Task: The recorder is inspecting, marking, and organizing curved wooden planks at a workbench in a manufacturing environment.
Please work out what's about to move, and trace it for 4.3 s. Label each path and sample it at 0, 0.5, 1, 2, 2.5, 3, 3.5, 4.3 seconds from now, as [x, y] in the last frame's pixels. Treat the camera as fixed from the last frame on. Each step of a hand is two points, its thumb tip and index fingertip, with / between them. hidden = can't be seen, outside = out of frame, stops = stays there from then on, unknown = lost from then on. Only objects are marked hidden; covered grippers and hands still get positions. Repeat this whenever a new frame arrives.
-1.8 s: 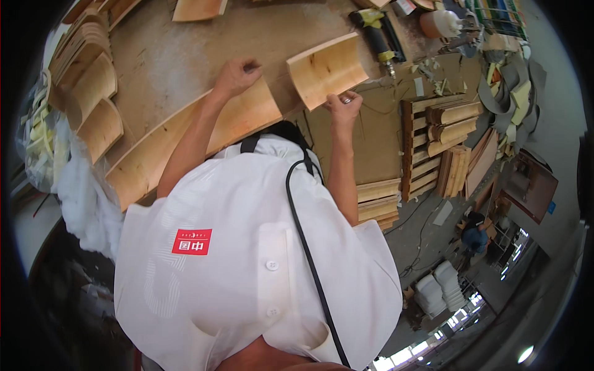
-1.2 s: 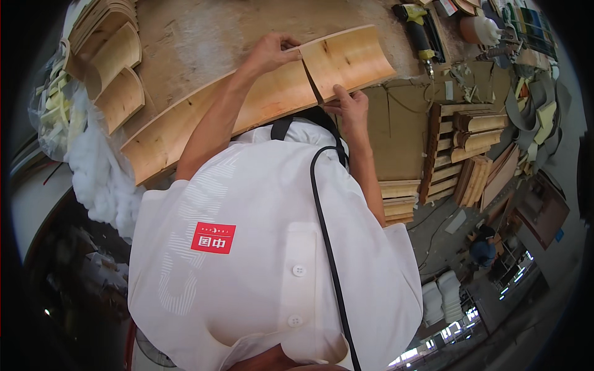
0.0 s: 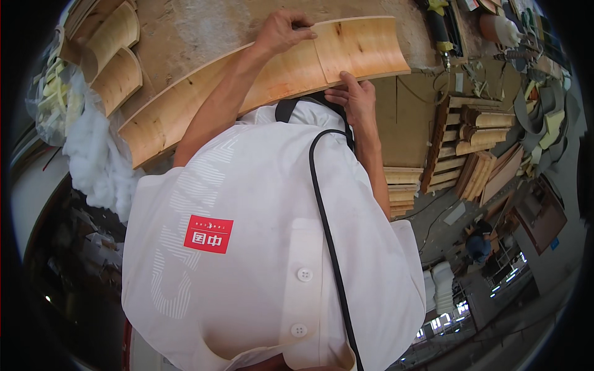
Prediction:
right hand: [344, 72]/[337, 77] [343, 74]/[337, 78] [336, 77]/[330, 81] [333, 80]/[329, 77] [334, 71]/[333, 75] [332, 70]/[321, 73] [336, 75]/[329, 75] [335, 76]/[328, 78]

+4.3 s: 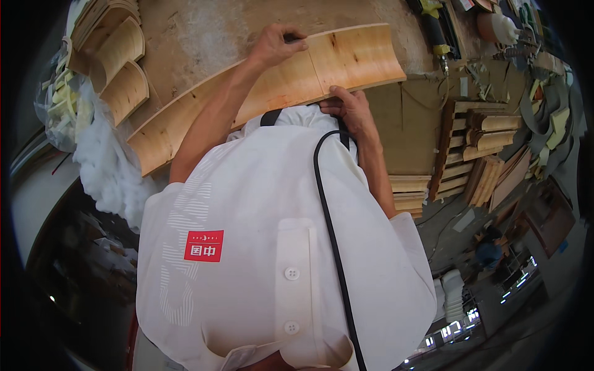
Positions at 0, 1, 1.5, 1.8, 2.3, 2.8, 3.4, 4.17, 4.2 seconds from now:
right hand: [333, 88]/[327, 89] [324, 104]/[323, 96] [324, 100]/[322, 97] [327, 98]/[325, 101] [327, 106]/[326, 102] [324, 106]/[324, 102] [328, 96]/[325, 100] stops

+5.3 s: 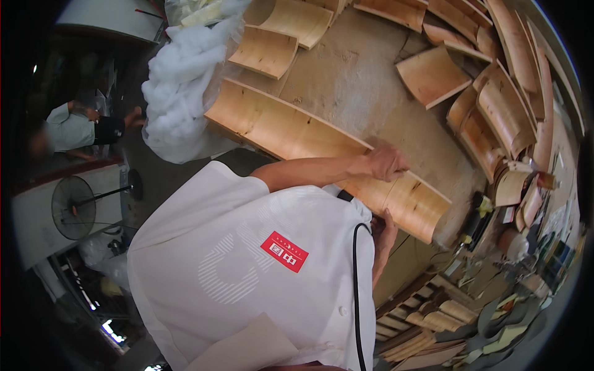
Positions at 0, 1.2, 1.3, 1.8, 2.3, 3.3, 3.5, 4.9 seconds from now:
long curved wooden plank: [297, 137] [311, 142] [311, 142] [311, 142] [311, 142] [309, 139] stops
short curved wooden plank with dark knots: [417, 206] [482, 129] [482, 129] [482, 129] [482, 129] [482, 129] [482, 129] hidden
short curved orange-tan wooden plank: [265, 52] [265, 52] [265, 52] [269, 52] [309, 40] [433, 199] [434, 199] [420, 200]
left hand: [400, 177]/[398, 171] [399, 129]/[396, 115] [358, 82]/[348, 71] [260, 63]/[256, 65] [298, 60]/[286, 51] [392, 160]/[396, 145] [393, 166]/[397, 152] [400, 168]/[402, 154]
right hand: [387, 212]/[384, 210] [464, 158]/[465, 157] [463, 172]/[462, 171] [452, 187]/[451, 186] [443, 171]/[439, 165] [437, 222]/[445, 219] [438, 228]/[444, 238] [417, 218]/[416, 220]

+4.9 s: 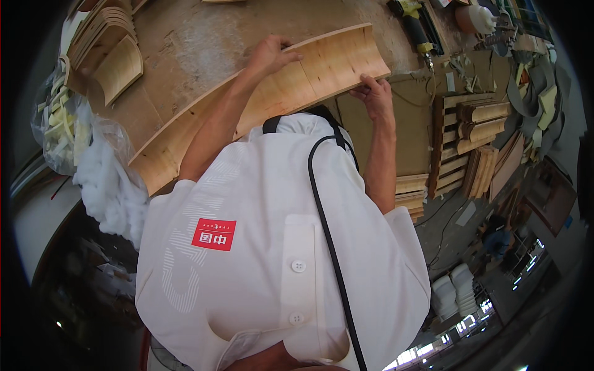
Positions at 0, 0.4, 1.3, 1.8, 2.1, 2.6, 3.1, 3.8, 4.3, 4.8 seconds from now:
right hand: [363, 76]/[365, 78] [364, 78]/[364, 81] [321, 104]/[318, 105] [322, 97]/[316, 107] [327, 92]/[319, 104] [324, 96]/[320, 109] [325, 97]/[321, 109] [327, 96]/[322, 107] [326, 97]/[322, 108] [324, 107]/[320, 108]

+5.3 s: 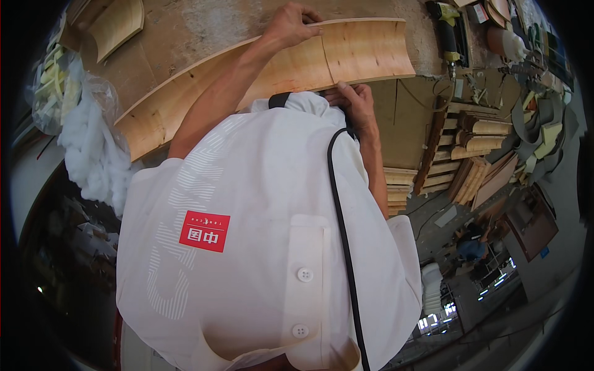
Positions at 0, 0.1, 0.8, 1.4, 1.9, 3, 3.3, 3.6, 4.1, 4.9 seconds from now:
short curved orange-tan wooden plank: [368, 49] [367, 49] [368, 50] [367, 52] [367, 46] outside stops
short curved pale yellow wooden plank: [117, 26] [117, 26] [117, 26] [117, 26] [117, 26] [122, 22] [132, 2] outside outside outside
left hand: [320, 29]/[318, 24] [320, 30]/[318, 24] [320, 30]/[318, 24] [320, 31]/[318, 24] [323, 34]/[320, 23] [138, 27]/[139, 29] [155, 18]/[154, 16] outside outside [303, 71]/[303, 57]
right hand: [338, 84]/[331, 88] [339, 81]/[332, 88] [336, 82]/[333, 86] [335, 84]/[333, 89] [347, 75]/[345, 84] [346, 2]/[342, 2] [329, 14]/[326, 15] outside [371, 19]/[379, 10] [404, 22]/[400, 15]

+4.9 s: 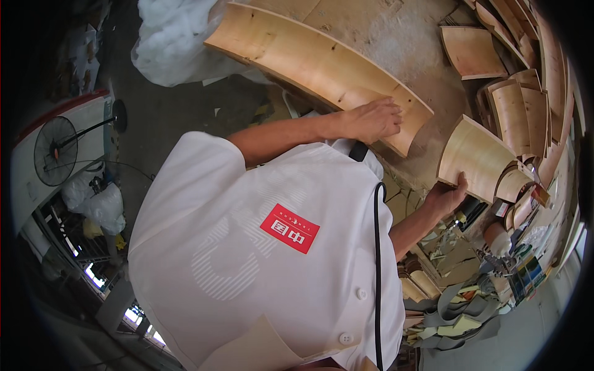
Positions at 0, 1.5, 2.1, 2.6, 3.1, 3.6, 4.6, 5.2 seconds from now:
short curved pale yellow wooden plank: [475, 158] [432, 161] stops
left hand: [382, 134]/[393, 127] [413, 114]/[425, 100] [414, 122]/[416, 114] [417, 122]/[416, 112] [420, 127]/[419, 115] [415, 123]/[416, 112] stops
right hand: [463, 175]/[464, 169] [410, 161]/[404, 159] [408, 161]/[401, 157] [408, 161]/[400, 157] [408, 162]/[401, 157] [407, 163]/[400, 157] [407, 163]/[400, 158] [387, 161]/[383, 158]

